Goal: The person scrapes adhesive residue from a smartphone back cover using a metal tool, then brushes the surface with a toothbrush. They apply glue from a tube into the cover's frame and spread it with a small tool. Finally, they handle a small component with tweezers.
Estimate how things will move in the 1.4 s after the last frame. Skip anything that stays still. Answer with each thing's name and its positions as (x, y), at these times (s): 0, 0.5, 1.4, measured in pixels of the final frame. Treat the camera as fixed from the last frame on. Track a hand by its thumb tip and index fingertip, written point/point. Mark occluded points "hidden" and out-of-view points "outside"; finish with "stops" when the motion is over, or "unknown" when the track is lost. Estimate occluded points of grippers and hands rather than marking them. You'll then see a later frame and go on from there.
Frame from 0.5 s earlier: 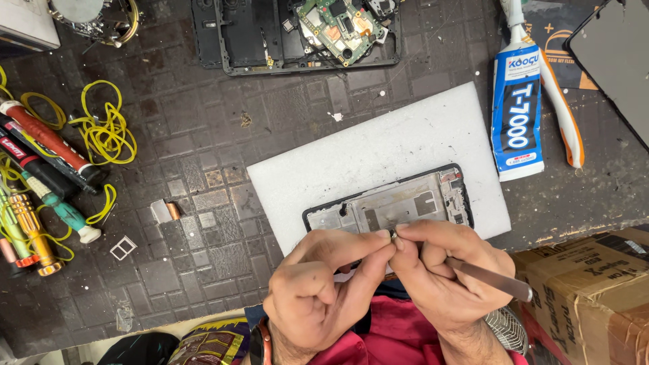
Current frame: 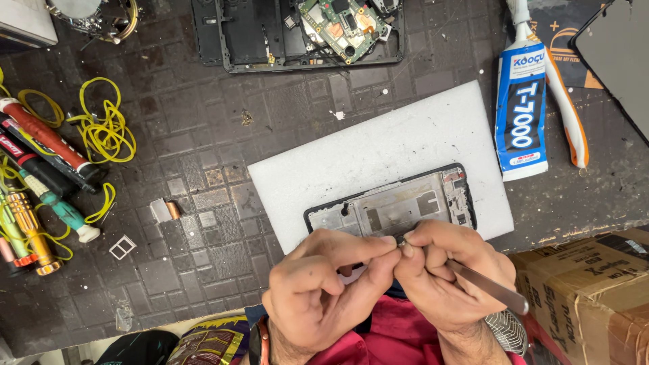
metal tweezers: (475, 279) (467, 271) (455, 287)
tiny phone component: (401, 244) (397, 241) (384, 234)
left hand: (393, 260)/(331, 274) (389, 254)/(313, 267) (378, 250)/(297, 266)
right hand: (405, 234)/(420, 228) (403, 234)/(415, 230) (400, 253)/(409, 251)

